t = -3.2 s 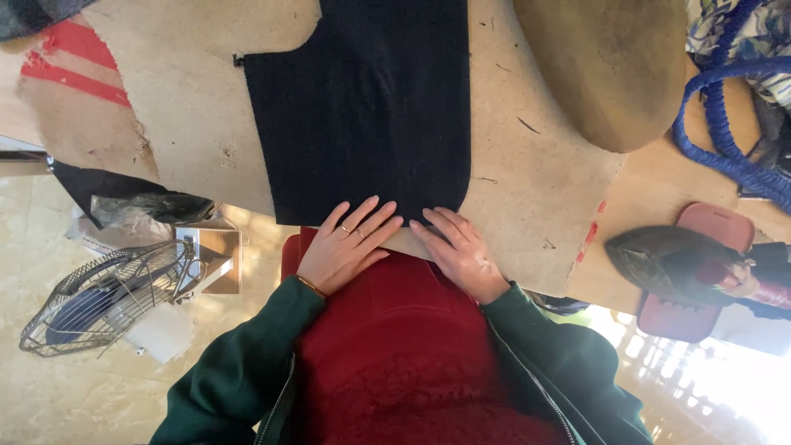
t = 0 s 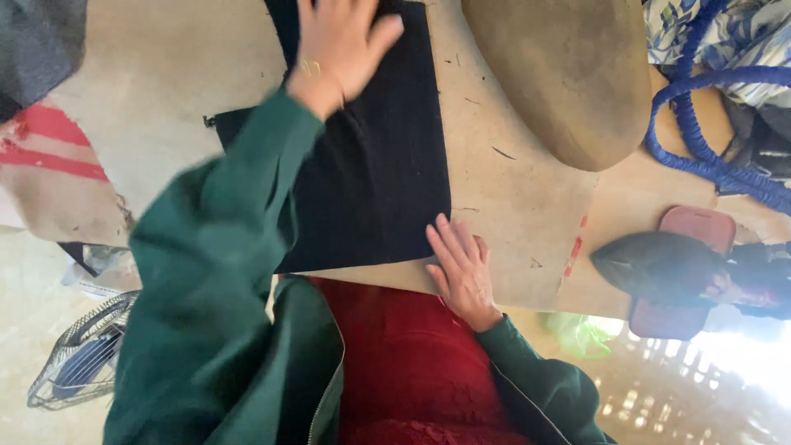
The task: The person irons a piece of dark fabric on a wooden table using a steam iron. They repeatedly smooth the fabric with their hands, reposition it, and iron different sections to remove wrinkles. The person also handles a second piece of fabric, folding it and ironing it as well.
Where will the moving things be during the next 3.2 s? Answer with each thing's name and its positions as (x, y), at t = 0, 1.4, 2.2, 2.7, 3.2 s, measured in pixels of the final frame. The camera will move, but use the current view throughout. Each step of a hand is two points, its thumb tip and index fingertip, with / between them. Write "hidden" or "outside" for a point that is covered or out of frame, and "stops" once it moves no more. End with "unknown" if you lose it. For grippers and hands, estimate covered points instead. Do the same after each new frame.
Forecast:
navy fabric panel: (361, 155) (341, 141) (342, 121) (341, 129) (305, 104)
right hand: (425, 269)/(424, 231) (477, 268)/(490, 234) (439, 253)/(440, 223) (403, 245)/(415, 206) (383, 233)/(405, 183)

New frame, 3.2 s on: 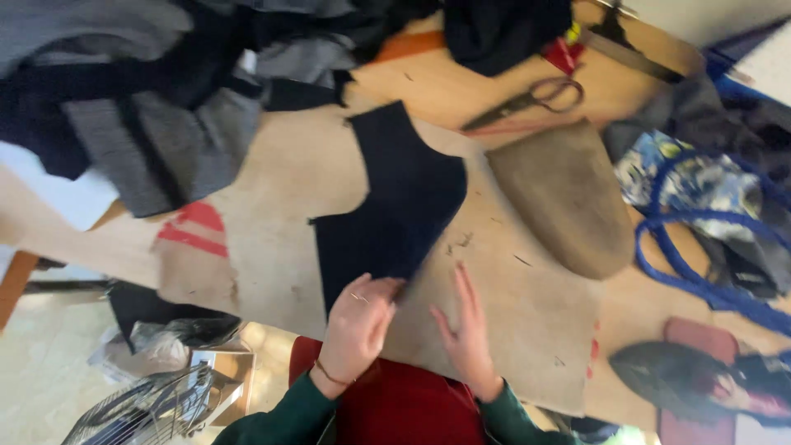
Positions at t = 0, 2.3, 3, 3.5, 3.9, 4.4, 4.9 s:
navy fabric panel: (393, 210) (213, 218) stops
black and grey lined garment piece: hidden hidden (526, 224) (580, 252) (486, 335) (488, 314) (464, 269)
brown tailor's pressing ham: (562, 195) (459, 297) (489, 313) (476, 312) (462, 311) stops
right hand: (434, 309)/(455, 270) (523, 285)/(578, 250) (540, 313)/(570, 290) (561, 318)/(600, 303) (567, 416)/(583, 394) (566, 327)/(570, 319) (566, 256)/(582, 241)

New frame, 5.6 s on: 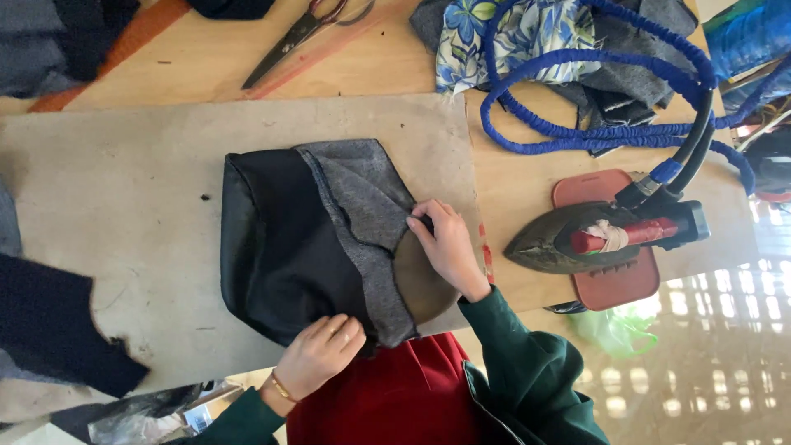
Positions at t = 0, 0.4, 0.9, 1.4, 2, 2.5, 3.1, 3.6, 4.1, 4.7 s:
black and grey lined garment piece: (321, 241) (377, 249) (367, 256) (371, 255) (372, 252) (367, 253) (364, 251) stops
steam iron with red handle and blue hose: (597, 237) (597, 237) (597, 237) (597, 237) (597, 237) (597, 237) (580, 251) (538, 270) (507, 278) (486, 289)
left hand: (359, 344)/(364, 339) (483, 324)/(490, 314) (421, 328)/(410, 288) (421, 310)/(404, 281) (433, 303)/(412, 277) (448, 300)/(438, 266) (456, 303)/(449, 262) (450, 305)/(436, 267) (426, 298)/(403, 264) (379, 275)/(372, 248)
right hand: (412, 222)/(416, 221) (447, 217)/(446, 214) (450, 269)/(438, 249) (429, 223)/(431, 218) (449, 263)/(448, 262) (519, 251)/(521, 241) (582, 264)/(590, 232) (537, 288)/(558, 258) (501, 295)/(524, 268) (482, 312)/(503, 279)

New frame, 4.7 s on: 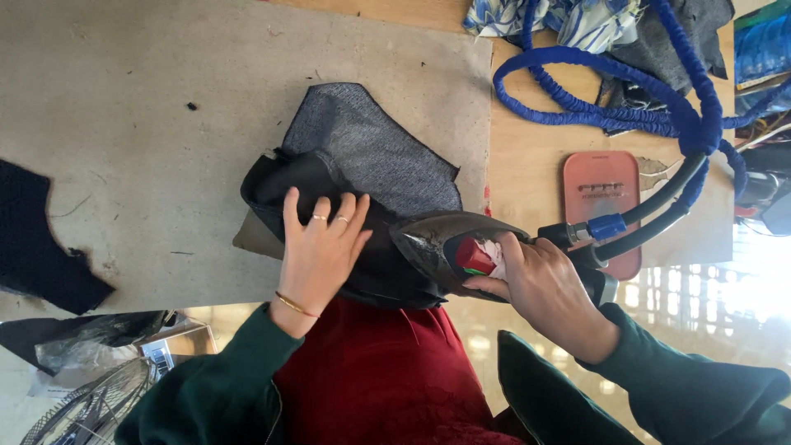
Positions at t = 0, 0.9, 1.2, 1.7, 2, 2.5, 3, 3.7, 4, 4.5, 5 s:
black and grey lined garment piece: (356, 195) (355, 200) (355, 200) (355, 200) (355, 200) (355, 200) (358, 212) (333, 166) (377, 153) (360, 195) (361, 190)
steam iron with red handle and blue hose: (480, 257) (457, 246) (457, 247) (506, 248) (541, 241) (608, 210) (621, 209) stops
left hand: (371, 229)/(367, 198) (219, 192)/(198, 175) (233, 204)/(210, 188) (266, 214)/(250, 199) (301, 218)/(289, 202) (258, 239)/(208, 227) (278, 219)/(275, 206) (371, 66)/(408, 35) (398, 206)/(425, 154) (373, 302)/(370, 238) (412, 254)/(403, 210)
right hand: (472, 280)/(499, 249) (450, 269)/(481, 228) (442, 268)/(483, 241) (503, 278)/(534, 242) (541, 267)/(567, 230) (608, 204)/(639, 177) (378, 122)/(359, 110) (441, 244)/(421, 224) (461, 272)/(469, 269) (446, 298)/(452, 291) (437, 224)/(438, 216)

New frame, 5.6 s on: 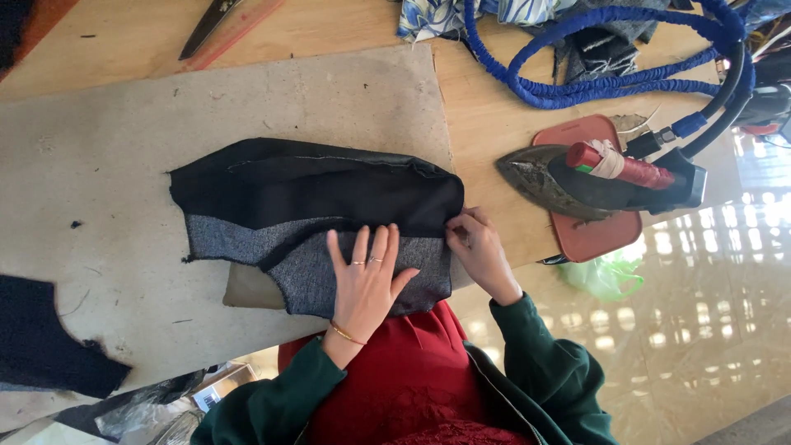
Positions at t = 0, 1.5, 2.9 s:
steam iron with red handle and blue hose: (597, 177) (584, 187) (430, 248)
left hand: (418, 269)/(398, 229) (400, 265)/(376, 224) (239, 264)/(230, 251)
right hand: (449, 231)/(450, 224) (577, 189)/(596, 171) (415, 252)/(446, 216)

